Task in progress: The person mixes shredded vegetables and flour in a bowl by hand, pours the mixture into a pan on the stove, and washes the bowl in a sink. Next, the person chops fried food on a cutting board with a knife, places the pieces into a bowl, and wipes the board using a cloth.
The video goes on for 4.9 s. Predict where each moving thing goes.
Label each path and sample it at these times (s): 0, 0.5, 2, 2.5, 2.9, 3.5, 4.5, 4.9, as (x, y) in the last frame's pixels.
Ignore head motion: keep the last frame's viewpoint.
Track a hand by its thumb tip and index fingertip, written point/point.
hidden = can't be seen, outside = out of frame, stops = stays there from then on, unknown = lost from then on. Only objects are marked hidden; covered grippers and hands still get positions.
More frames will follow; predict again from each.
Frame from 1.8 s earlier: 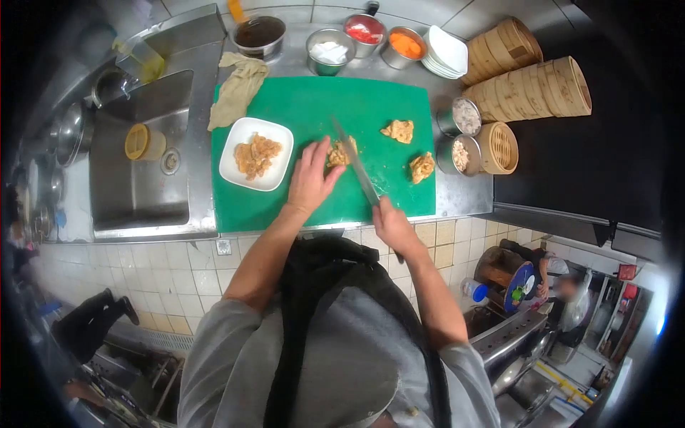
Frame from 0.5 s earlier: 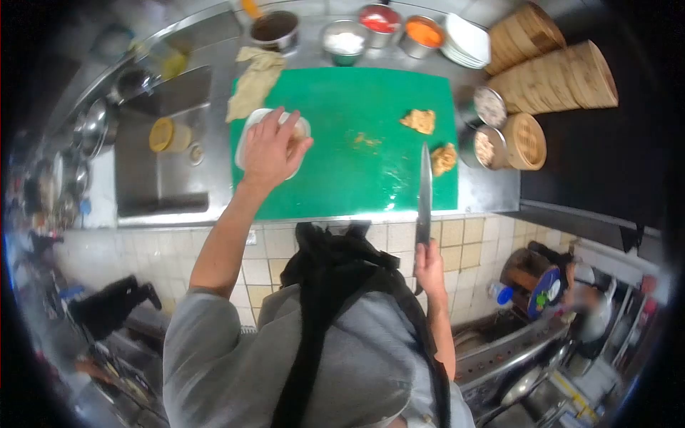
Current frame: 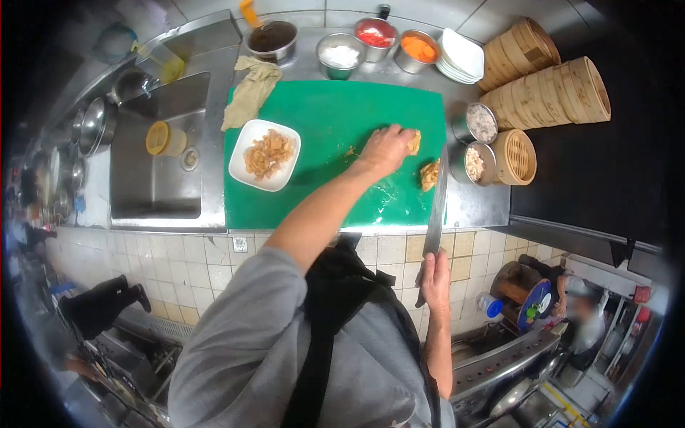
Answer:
large kitchen knife with black handle: (435, 227) (385, 205) (367, 182) (408, 211) (430, 237) (417, 232) (450, 238) (394, 205)
golden fried food piece: (410, 141) (357, 162) (360, 160) (368, 164) (367, 149) (273, 149) hidden hidden
golden fried food piece: (429, 174) (429, 174) (429, 174) (429, 174) (429, 174) (429, 174) (436, 174) (350, 156)
left hand: (406, 153)/(411, 135) (351, 173)/(345, 147) (353, 175)/(348, 153) (382, 184)/(385, 147) (380, 151)/(372, 145) (280, 155)/(273, 139) (428, 189)/(429, 159) (350, 155)/(341, 133)
right hand: (430, 254)/(427, 258) (396, 239)/(400, 234) (377, 216)/(381, 210) (404, 241)/(410, 240) (420, 262)/(421, 266) (409, 261)/(412, 262) (437, 261)/(436, 262) (401, 237)/(405, 230)

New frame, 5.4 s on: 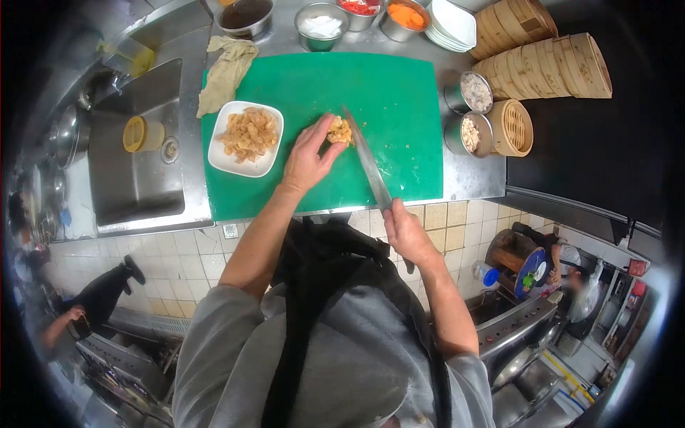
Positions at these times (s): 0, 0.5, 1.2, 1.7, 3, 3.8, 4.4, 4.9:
large kitchen knife with black handle: (378, 186) (354, 146) (358, 166) (347, 151) (420, 195) (419, 212) (418, 219) (397, 192)
golden fried food piece: (339, 131) (342, 129) (345, 125) (340, 123) (350, 127) (362, 131) (265, 111) (243, 132)
left hand: (343, 146)/(329, 115) (339, 146)/(331, 117) (335, 142)/(330, 120) (330, 138)/(321, 116) (357, 103)/(326, 72) (376, 141)/(367, 114) (286, 110)/(268, 95) (255, 139)/(237, 116)
right hand: (386, 214)/(393, 210) (360, 169)/(367, 165) (370, 200)/(376, 196) (364, 187)/(368, 183) (417, 222)/(421, 224) (418, 237)/(421, 241) (418, 243)/(419, 247) (406, 221)/(410, 220)

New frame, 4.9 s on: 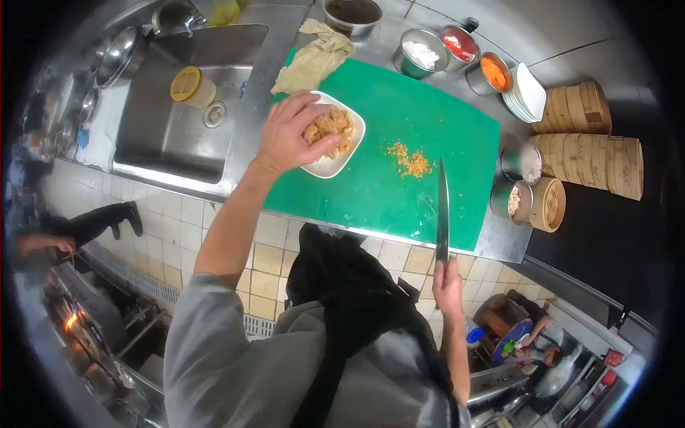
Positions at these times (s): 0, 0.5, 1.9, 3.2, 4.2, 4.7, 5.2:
large kitchen knife with black handle: (443, 235) (435, 173) (415, 162) (438, 171) (452, 181) (473, 173) (473, 178)
beige cleaning cloth: (314, 58) (314, 58) (314, 58) (314, 58) (314, 58) (330, 46) (388, 79)
left hand: (335, 139)/(327, 109) (338, 153)/(334, 105) (212, 194)/(224, 167) (406, 175)/(411, 162) (344, 138)/(341, 122) (328, 63)/(329, 54) (383, 101)/(393, 101)
right hand: (439, 264)/(442, 264) (441, 209)/(446, 191) (327, 188)/(324, 168) (437, 209)/(442, 196) (456, 227)/(463, 211) (467, 221)/(477, 207) (465, 221)/(475, 208)

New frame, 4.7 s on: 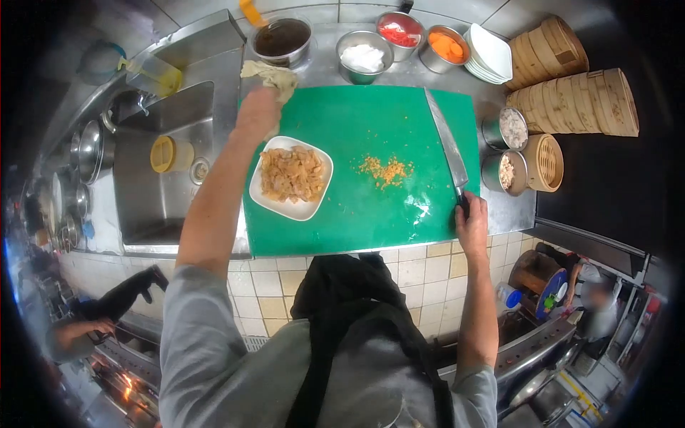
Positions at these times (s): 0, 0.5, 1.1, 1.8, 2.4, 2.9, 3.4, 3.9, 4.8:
large kitchen knife with black handle: (454, 160) (455, 165) (465, 157) (463, 149) (460, 147) (461, 153) stops
beige cleaning cloth: (272, 83) (338, 96) (416, 111) (428, 163) (422, 166) (365, 144) (360, 205) (362, 191) (396, 194)
pile of fried crumbs: (384, 170) (384, 170) (384, 170) (384, 170) (384, 170) (384, 170) (384, 170) (384, 170) (393, 216)
left hand: (275, 103)/(274, 92) (340, 122)/(349, 117) (410, 110)/(418, 95) (427, 172)/(442, 165) (406, 169)/(425, 164) (382, 161)/(376, 157) (358, 219)/(356, 191) (367, 210)/(362, 187) (384, 207)/(397, 184)
right hand: (461, 209)/(467, 193) (459, 210)/(466, 194) (468, 201)/(475, 187) (468, 190)/(475, 175) (467, 190)/(473, 176) (495, 255)/(496, 249) (479, 280)/(479, 274) (467, 285)/(465, 282) (429, 268)/(425, 263)

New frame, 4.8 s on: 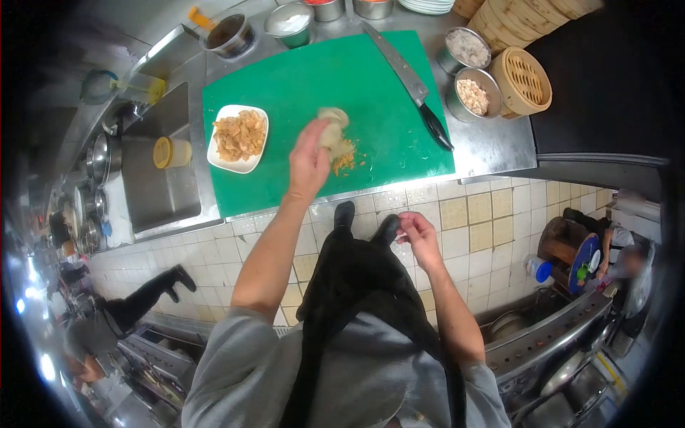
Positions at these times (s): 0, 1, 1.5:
beige cleaning cloth: (333, 133) (369, 176) (321, 128)
pile of fried crumbs: (345, 160) (369, 194) (378, 207)
left hand: (319, 146)/(326, 120) (358, 186)/(371, 170) (323, 123)/(321, 98)
right hand: (404, 220)/(400, 216) (399, 201)/(390, 194) (397, 200)/(390, 192)

